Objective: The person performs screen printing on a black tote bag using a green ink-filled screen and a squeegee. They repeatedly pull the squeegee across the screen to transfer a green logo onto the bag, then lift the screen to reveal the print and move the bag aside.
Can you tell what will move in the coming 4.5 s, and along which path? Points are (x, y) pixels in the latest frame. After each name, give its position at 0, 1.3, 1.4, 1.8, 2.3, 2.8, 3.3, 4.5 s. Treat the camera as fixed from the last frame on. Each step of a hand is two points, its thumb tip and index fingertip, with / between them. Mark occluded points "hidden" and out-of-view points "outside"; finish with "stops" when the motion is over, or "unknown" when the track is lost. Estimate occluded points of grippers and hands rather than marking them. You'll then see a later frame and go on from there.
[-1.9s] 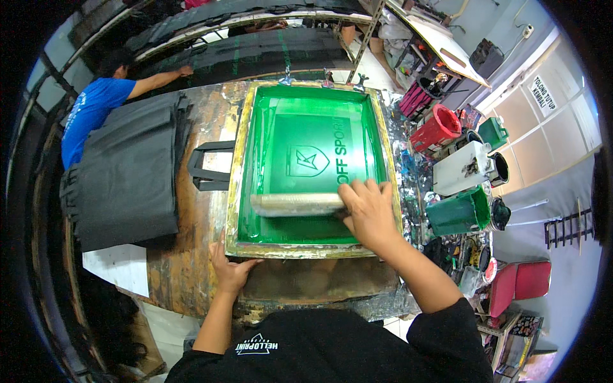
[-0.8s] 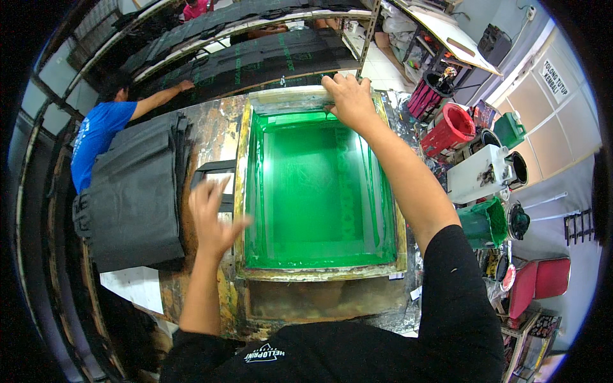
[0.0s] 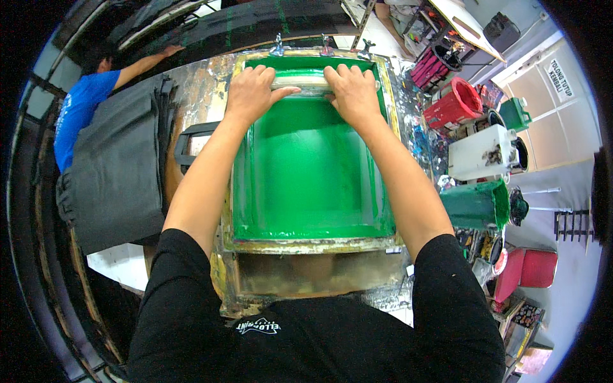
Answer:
wooden-handled squeegee: (303, 84) (312, 227) (312, 229) (313, 227) (320, 44) outside outside outside
wooden printing screen with green ink: (311, 153) (314, 145) (314, 143) (315, 147) (326, 104) (333, 60) (328, 52) (296, 45)
black tote bag: (192, 142) (192, 142) (192, 142) (192, 142) (192, 142) (311, 146) (273, 136) (82, 75)
left hand: (295, 90)/(266, 83) (260, 244)/(219, 212) (259, 245)/(226, 213) (252, 242)/(215, 219) (208, 166)/(160, 139) (237, 202)/(215, 190) (150, 118)/(141, 95) (155, 206)/(132, 185)
right hand: (333, 95)/(327, 73) (339, 234)/(333, 218) (339, 236)/(332, 220) (342, 237)/(336, 218) (355, 47)/(391, 5) outside outside outside

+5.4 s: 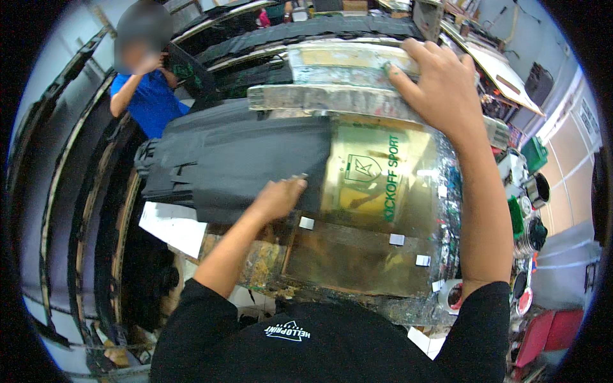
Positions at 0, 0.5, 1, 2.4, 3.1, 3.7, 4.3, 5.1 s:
wooden-handled squeegee: (369, 65) (373, 65) (364, 68) (369, 189) (364, 168) (368, 106) (372, 111) (368, 156)
wooden printing screen with green ink: (374, 102) (386, 100) (377, 97) (365, 168) (367, 182) (367, 180) stops
black tote bag: (268, 165) (361, 171) hidden (277, 159) stops
left hand: (301, 185)/(299, 180) (399, 217)/(404, 196) unknown
right hand: (392, 68)/(410, 50) (389, 59)/(414, 64) (385, 53)/(411, 62) (398, 209)/(393, 181) (393, 179)/(384, 163) (386, 117)/(382, 96) (400, 121)/(396, 108) (401, 170)/(399, 149)

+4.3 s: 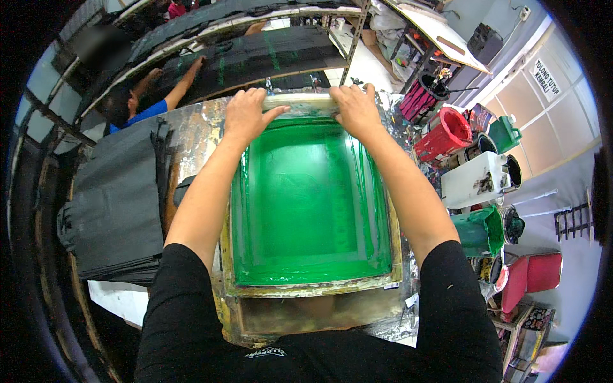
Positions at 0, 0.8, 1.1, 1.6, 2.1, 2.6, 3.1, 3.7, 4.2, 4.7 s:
wooden-handled squeegee: (302, 104) (305, 170) (308, 228) (313, 265) (315, 277) (292, 200) (287, 72) (276, 28) (264, 29) (290, 33)
wooden printing screen with green ink: (310, 196) (310, 196) (310, 196) (310, 196) (305, 192) (297, 199) (302, 112) (290, 88) (276, 82) (311, 82)
black tote bag: (183, 190) (183, 190) (183, 190) (183, 190) (183, 190) (183, 190) (307, 192) (202, 207) (135, 225) hidden
left hand: (287, 110)/(260, 103) (287, 179)/(257, 172) (291, 238)/(258, 234) (290, 291)/(258, 261) (254, 289)/(225, 265) (187, 278)/(134, 231) (238, 243)/(214, 220) (93, 200)/(89, 179) (71, 248)/(58, 251) (167, 232)/(148, 217)
right hand: (340, 110)/(334, 95) (349, 177)/(344, 154) (357, 229)/(352, 214) (355, 266)/(351, 252) (351, 287)/(339, 266) (338, 225)/(382, 167) (330, 57)/(420, 87) (316, 10)/(404, 47) (374, 28)/outside (392, 52)/(413, 10)

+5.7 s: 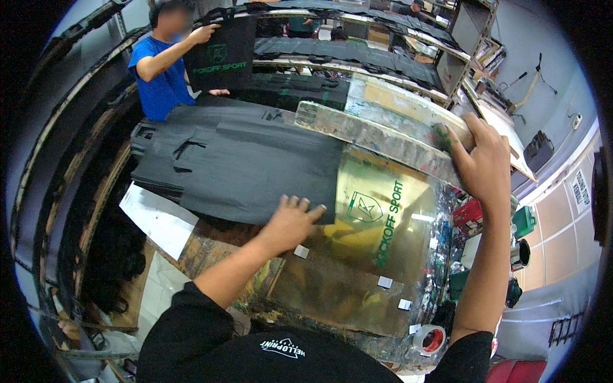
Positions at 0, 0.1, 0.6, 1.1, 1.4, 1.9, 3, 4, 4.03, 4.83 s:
wooden-handled squeegee: (412, 112) (411, 113) (422, 121) (422, 121) (414, 121) (409, 144) (360, 254) (388, 146) (389, 146) (381, 161)
wooden printing screen with green ink: (397, 142) (389, 142) (397, 149) (395, 147) (395, 140) (387, 174) (372, 213) stops
black tote bag: (268, 174) (283, 188) (361, 209) (364, 217) (364, 216) (290, 176) stops
left hand: (312, 228)/(321, 209) (345, 257)/(343, 230) (397, 301)/(409, 263) (400, 315)/(412, 273) (388, 319)/(395, 276) (337, 215)/(307, 167) (299, 274)/(279, 236) (309, 248)/(296, 202) (318, 236)/(306, 192) (379, 164)/(362, 149)
right hand: (445, 131)/(464, 129) (445, 131)/(463, 129) (434, 120)/(458, 139) (432, 111)/(457, 137) (440, 117)/(461, 128) (432, 160)/(456, 150) (384, 279)/(390, 257) (409, 166)/(413, 147) (408, 166)/(412, 147) (400, 176)/(402, 161)

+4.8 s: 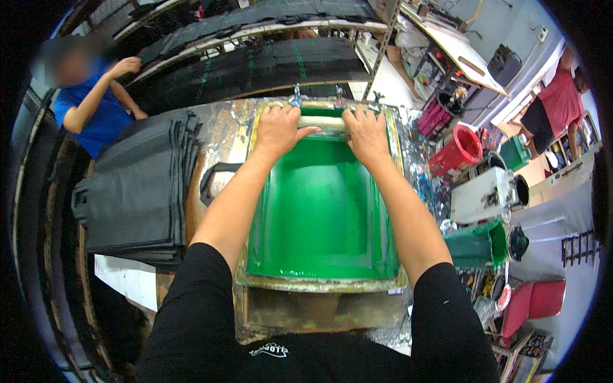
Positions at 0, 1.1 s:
wooden-handled squeegee: (322, 124) (321, 259)
left hand: (319, 130)/(293, 119) (313, 272)/(287, 257)
right hand: (351, 135)/(347, 117) (359, 267)/(353, 253)

